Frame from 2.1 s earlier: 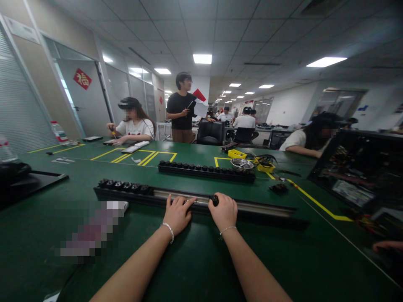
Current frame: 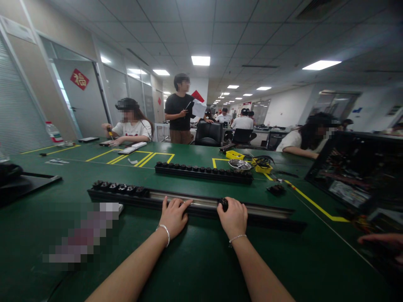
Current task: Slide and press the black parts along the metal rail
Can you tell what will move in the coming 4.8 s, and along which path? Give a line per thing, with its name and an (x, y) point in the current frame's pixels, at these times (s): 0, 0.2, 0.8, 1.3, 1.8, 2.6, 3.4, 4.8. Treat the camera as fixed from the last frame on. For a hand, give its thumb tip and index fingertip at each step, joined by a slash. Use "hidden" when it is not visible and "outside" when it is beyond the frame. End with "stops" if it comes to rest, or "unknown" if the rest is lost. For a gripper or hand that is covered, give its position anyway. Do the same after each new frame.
small black knob part: (224, 204) (225, 204) (228, 204) (228, 204) (230, 203) (235, 203) (238, 204) (246, 204)
right hand: (222, 204)/(223, 200) (222, 204)/(223, 201) (225, 204)/(227, 201) (225, 204)/(229, 198) (228, 204)/(231, 197) (233, 206)/(236, 198) (236, 206)/(240, 198) (244, 207)/(247, 197)

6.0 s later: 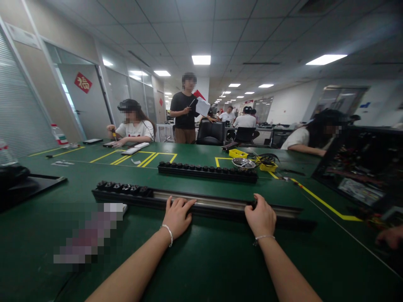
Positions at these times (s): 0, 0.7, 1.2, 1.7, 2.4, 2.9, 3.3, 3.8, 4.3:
small black knob part: (254, 204) (257, 204) (260, 204) (261, 204) (263, 205) (266, 204) (268, 205) (270, 206) (273, 206)
right hand: (252, 206)/(255, 195) (255, 206)/(259, 195) (258, 207)/(262, 195) (258, 207)/(263, 195) (261, 207)/(265, 196) (263, 207)/(268, 196) (264, 207)/(269, 197) (266, 207)/(272, 198) (269, 207)/(275, 199)

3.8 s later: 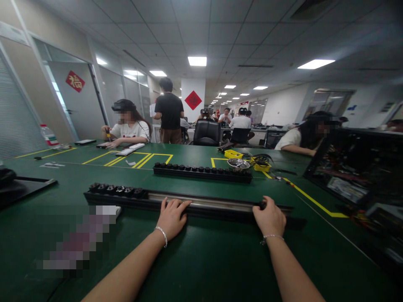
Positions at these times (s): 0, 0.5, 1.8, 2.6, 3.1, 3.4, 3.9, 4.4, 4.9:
small black knob part: (263, 205) (266, 206) (273, 206) (275, 207) (278, 206) (282, 207) (287, 208) (290, 209) (294, 209)
right hand: (259, 206)/(265, 197) (262, 206)/(268, 198) (268, 206)/(274, 200) (269, 207)/(275, 201) (272, 207)/(279, 202) (276, 207)/(284, 202) (279, 206)/(291, 204) (282, 206)/(293, 204) (285, 207)/(295, 204)

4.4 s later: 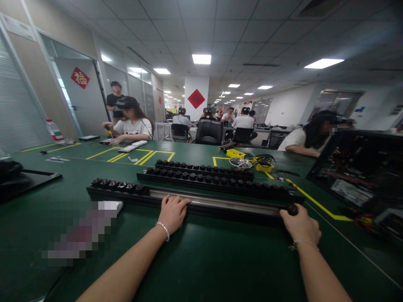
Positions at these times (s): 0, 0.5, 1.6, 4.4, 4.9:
small black knob part: (292, 210) (296, 210) (304, 212) hidden hidden
left hand: (185, 206)/(191, 203) (185, 205)/(191, 202) (184, 206)/(191, 202) (153, 192)/(147, 186) (153, 192)/(148, 188)
right hand: (283, 207)/(295, 205) (287, 208)/(297, 205) (295, 209)/(304, 206) unknown

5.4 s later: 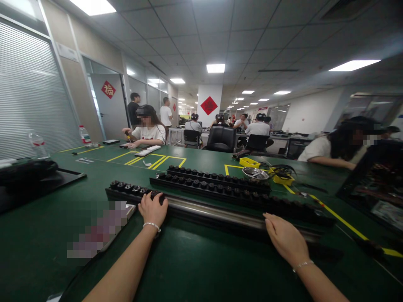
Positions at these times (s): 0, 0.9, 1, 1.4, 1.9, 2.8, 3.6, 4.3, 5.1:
small black knob part: (161, 198) (164, 199) (165, 199) (168, 199) (172, 200) (173, 200) (175, 200) (178, 200) (180, 201)
left hand: (164, 199)/(161, 195) (168, 200)/(166, 195) (168, 201)/(167, 196) (172, 202)/(170, 197) (176, 204)/(175, 198) (177, 203)/(178, 199) (179, 204)/(179, 199) (182, 205)/(183, 200) (185, 208)/(185, 201)
right hand: (266, 221)/(263, 216) (269, 221)/(267, 216) (271, 221)/(268, 219) (273, 221)/(272, 229) (270, 221)/(268, 227) (269, 223)/(266, 220) stops

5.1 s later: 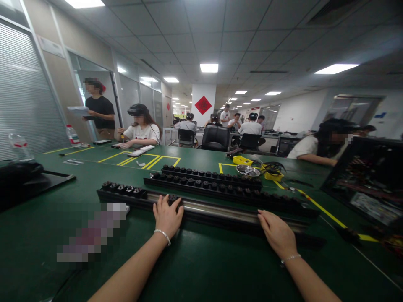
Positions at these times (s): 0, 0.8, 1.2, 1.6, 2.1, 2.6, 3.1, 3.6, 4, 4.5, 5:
small black knob part: (174, 200) (179, 200) (179, 201) (182, 201) (188, 202) (194, 204) (198, 204) (200, 205) (203, 206) (208, 207) (210, 207)
left hand: (180, 206)/(179, 199) (183, 208)/(184, 200) (185, 209)/(185, 200) (188, 211)/(188, 201) (192, 217)/(195, 204) (186, 221)/(191, 204) (187, 222)/(196, 206) stops
right hand: (260, 216)/(257, 213) (260, 216)/(257, 213) (260, 216)/(258, 213) (250, 217)/(248, 216) (214, 211)/(212, 205) (202, 206)/(203, 200) (199, 207)/(201, 203) (199, 206)/(202, 201) (201, 206)/(203, 203) (207, 207)/(209, 205) (208, 207)/(210, 205)

